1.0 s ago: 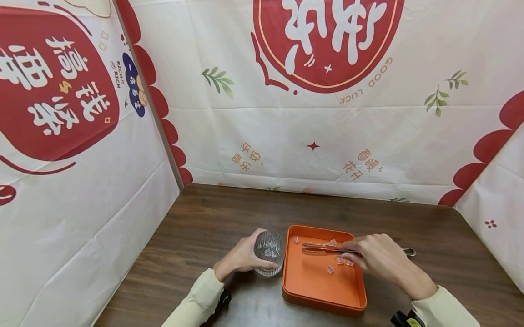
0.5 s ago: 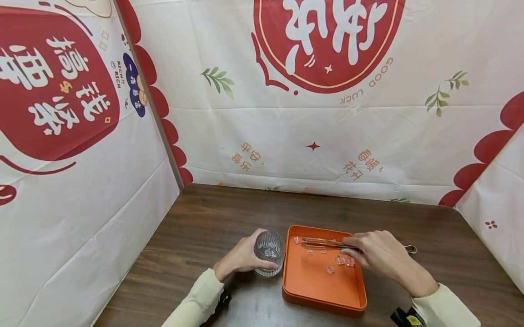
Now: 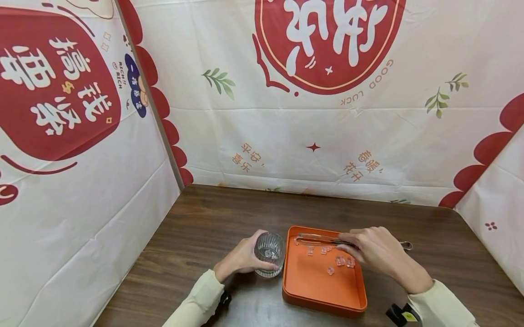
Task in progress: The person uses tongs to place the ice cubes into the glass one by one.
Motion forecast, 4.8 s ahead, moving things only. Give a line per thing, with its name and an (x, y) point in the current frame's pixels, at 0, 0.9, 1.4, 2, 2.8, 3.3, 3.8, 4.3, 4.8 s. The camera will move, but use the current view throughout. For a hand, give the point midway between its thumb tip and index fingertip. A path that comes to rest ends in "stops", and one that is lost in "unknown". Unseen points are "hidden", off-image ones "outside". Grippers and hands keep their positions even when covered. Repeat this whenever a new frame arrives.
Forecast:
metal tongs: (341, 241) (315, 236) (308, 237) (311, 239) (330, 240) (346, 249) (344, 255) stops
clear ice cube: (304, 237) (279, 234) (272, 237) hidden hidden hidden hidden hidden hidden
right hand: (346, 245) (321, 240) (314, 241) (313, 240) (330, 243) (349, 252) (347, 256) (343, 255) (341, 256)

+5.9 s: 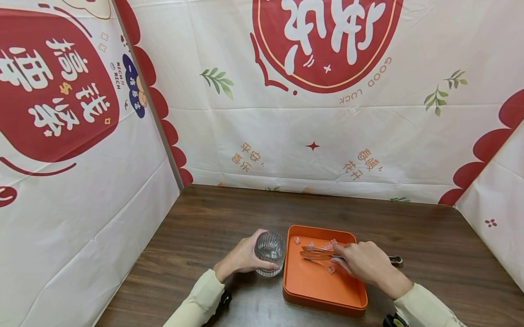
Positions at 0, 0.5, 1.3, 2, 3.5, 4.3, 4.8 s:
metal tongs: (340, 255) (341, 251) (344, 243) (344, 241) (310, 238) stops
clear ice cube: (309, 253) (309, 246) (311, 236) (309, 232) (274, 233) (272, 234) hidden
right hand: (344, 258) (343, 255) (351, 250) (350, 248) (318, 246) stops

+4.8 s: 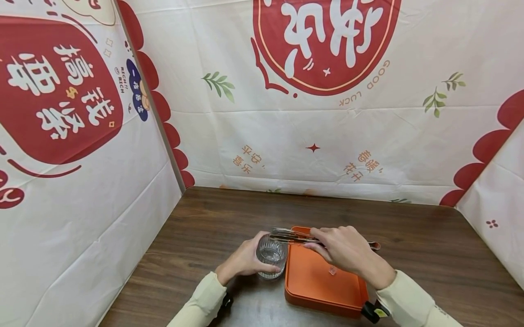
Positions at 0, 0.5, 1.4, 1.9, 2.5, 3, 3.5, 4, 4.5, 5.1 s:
metal tongs: (313, 239) (322, 237) (338, 240) (334, 241) (330, 243) (327, 245) (328, 249) (328, 251) stops
clear ice cube: (298, 242) (298, 242) (298, 242) (298, 242) (298, 242) (298, 242) (297, 247) (297, 250) stops
right hand: (319, 246) (326, 243) (343, 245) (339, 246) (334, 247) (333, 251) (333, 256) (333, 258) stops

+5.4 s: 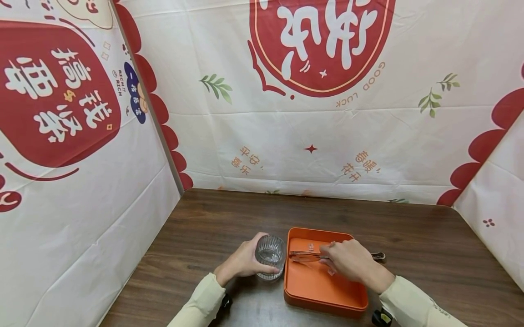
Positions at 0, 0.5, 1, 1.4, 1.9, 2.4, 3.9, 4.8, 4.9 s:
metal tongs: (327, 255) (332, 252) (338, 247) (340, 246) (342, 243) (343, 239) (315, 241) (310, 242) (310, 242)
clear ice cube: (296, 254) (299, 249) (302, 242) (304, 239) (306, 235) (306, 230) (279, 237) (275, 239) (274, 239)
right hand: (333, 261) (336, 258) (342, 255) (344, 253) (347, 250) (349, 246) (320, 248) (314, 248) (314, 248)

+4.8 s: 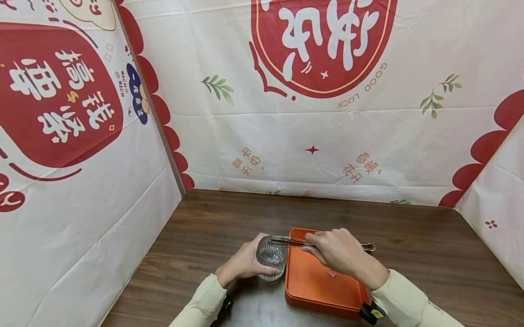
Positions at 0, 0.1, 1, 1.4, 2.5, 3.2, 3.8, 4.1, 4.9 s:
metal tongs: (311, 243) (311, 243) (310, 243) (311, 242) (336, 242) (347, 246) (345, 251) (343, 252) (341, 253)
right hand: (316, 249) (315, 249) (315, 250) (315, 248) (339, 245) (351, 250) (348, 254) (346, 255) (343, 257)

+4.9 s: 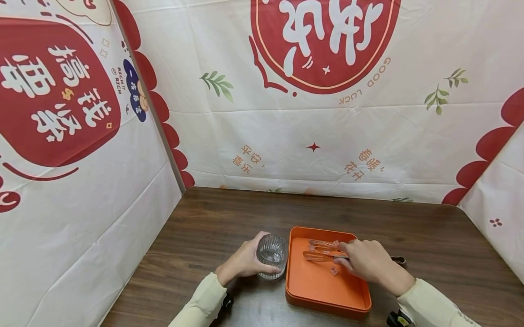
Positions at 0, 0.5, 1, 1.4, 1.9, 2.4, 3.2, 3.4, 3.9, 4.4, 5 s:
metal tongs: (342, 253) (342, 252) (342, 253) (341, 254) (342, 253) (343, 252) (347, 246) (347, 245) (344, 242) (340, 238) (325, 237)
clear ice cube: (312, 248) (312, 248) (311, 249) (310, 249) (310, 248) (309, 243) (312, 235) (312, 233) (308, 231) (302, 229) (287, 228)
right hand: (344, 256) (344, 256) (345, 259) (344, 257) (344, 257) (344, 256) (352, 253) (352, 252) (349, 248) (346, 246) (329, 245)

